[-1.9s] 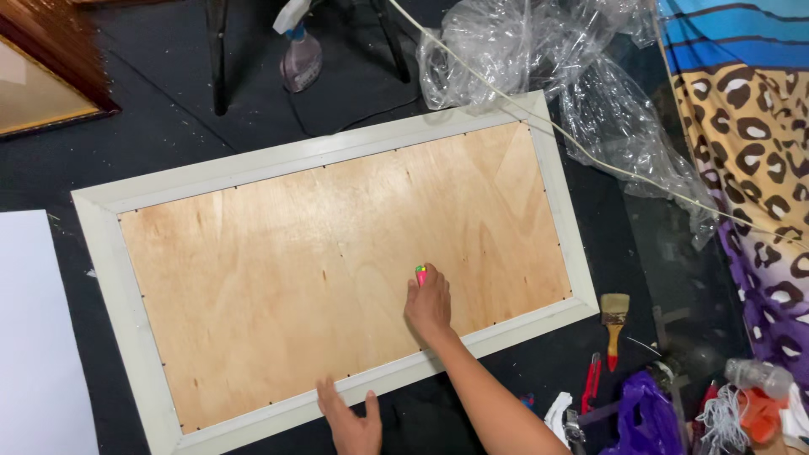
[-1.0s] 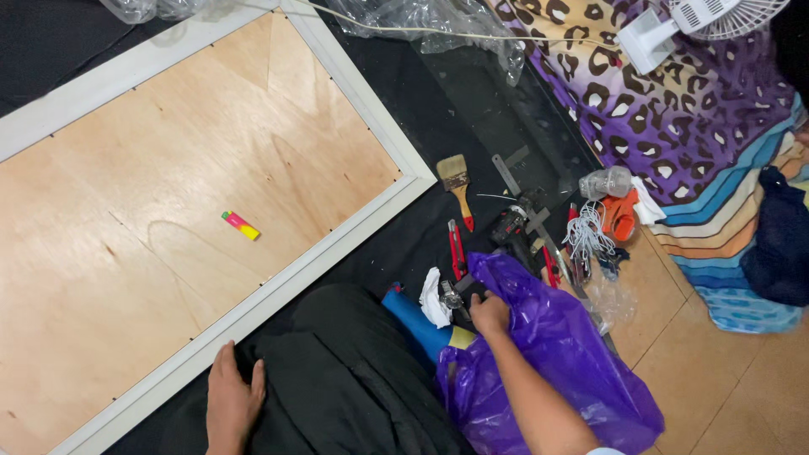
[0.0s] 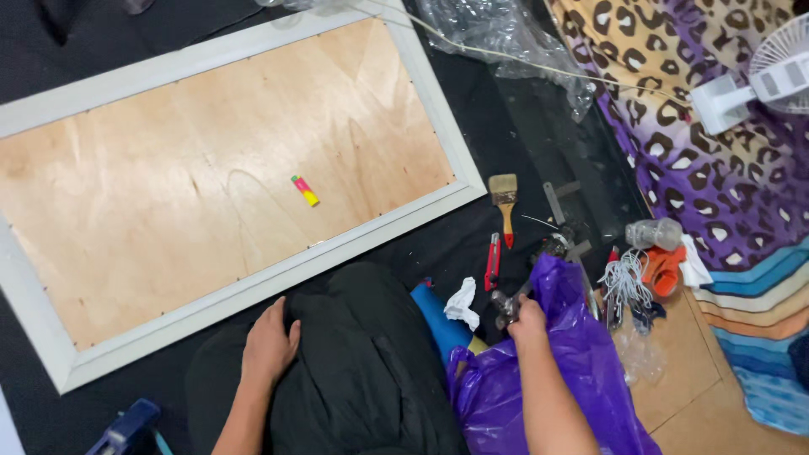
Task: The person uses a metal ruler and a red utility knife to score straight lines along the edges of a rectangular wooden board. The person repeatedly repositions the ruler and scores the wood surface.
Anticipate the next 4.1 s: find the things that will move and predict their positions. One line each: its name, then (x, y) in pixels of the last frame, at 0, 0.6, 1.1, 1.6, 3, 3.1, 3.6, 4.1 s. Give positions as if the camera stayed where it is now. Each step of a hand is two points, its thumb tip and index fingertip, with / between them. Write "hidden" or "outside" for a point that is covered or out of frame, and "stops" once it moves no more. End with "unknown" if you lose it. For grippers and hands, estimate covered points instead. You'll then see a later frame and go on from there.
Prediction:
long metal ruler: (521, 296) (489, 342) (386, 347) (257, 348) (217, 347) (216, 336) (150, 345) (95, 341)
red utility knife: (492, 262) (492, 262) (492, 262) (482, 237) (361, 255) (357, 249) (301, 265) (262, 278)
left hand: (298, 321)/(279, 297) (332, 300)/(316, 280) (360, 281)/(372, 291) (228, 330)/(244, 327) (178, 341)/(178, 338) (169, 345)/(160, 345) (134, 348)/(80, 375) (136, 333)/(65, 354)
right hand: (521, 288)/(514, 287) (492, 323)/(481, 329) (455, 272)/(455, 272) (477, 244)/(488, 241) (347, 281)/(347, 274) (345, 274)/(345, 265) (289, 282)/(294, 271) (264, 283)/(252, 265)

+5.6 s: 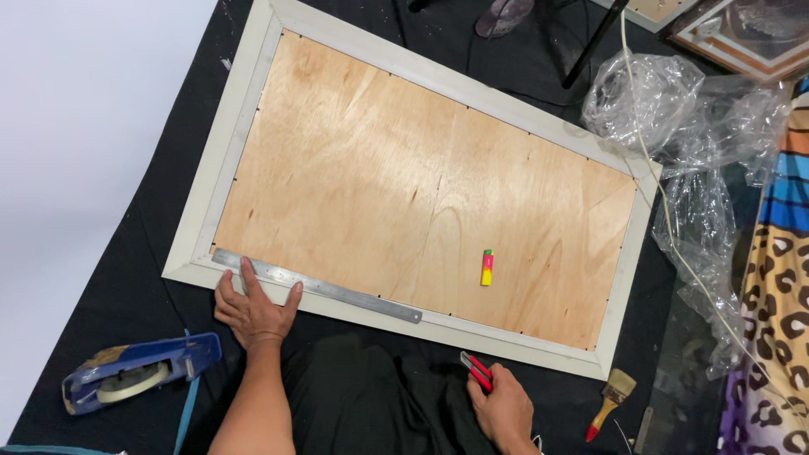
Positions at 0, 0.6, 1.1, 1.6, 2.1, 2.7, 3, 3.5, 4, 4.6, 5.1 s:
red utility knife: (478, 372) (470, 344) (422, 324) (428, 315) stops
right hand: (471, 376)/(490, 384) (461, 350)/(469, 345) (412, 326)/(419, 309) (413, 318)/(424, 309) stops

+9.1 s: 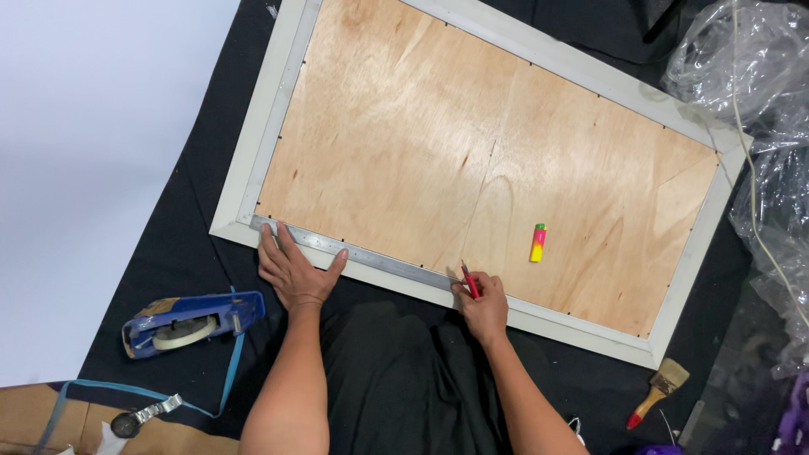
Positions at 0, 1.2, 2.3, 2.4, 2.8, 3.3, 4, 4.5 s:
red utility knife: (470, 283) (443, 294) (452, 286) (457, 284) (465, 275) (467, 278) stops
left hand: (346, 251)/(277, 224) (300, 247)/(278, 261) (341, 250)/(262, 218) (342, 251)/(265, 218) (348, 249)/(263, 213) (353, 253)/(271, 218) (338, 252)/(262, 219) (333, 253)/(260, 223)
right hand: (454, 287)/(465, 280) (454, 305)/(446, 278) (451, 291)/(450, 273) (449, 287)/(453, 275) (449, 284)/(458, 272) (452, 287)/(463, 274) (463, 288)/(471, 272) (474, 294)/(475, 274)

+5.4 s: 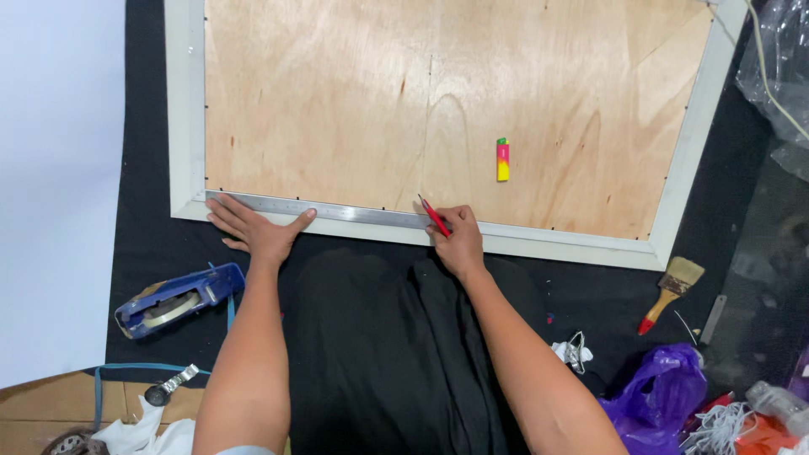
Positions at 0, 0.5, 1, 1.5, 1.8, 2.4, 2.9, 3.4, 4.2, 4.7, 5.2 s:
long metal ruler: (322, 211) (313, 212) stops
red utility knife: (436, 219) (420, 224) (418, 227) (417, 227) (418, 226) (418, 226) (416, 227) (419, 189) (402, 143) (397, 146) (406, 143)
right hand: (429, 231)/(436, 213) (416, 235)/(424, 218) (411, 239)/(420, 220) (411, 240)/(421, 221) (411, 239)/(422, 220) (412, 239)/(422, 221) (408, 240)/(419, 222) (425, 205)/(423, 179) (422, 161)/(426, 128) (417, 162)/(420, 124) (425, 164)/(423, 120)

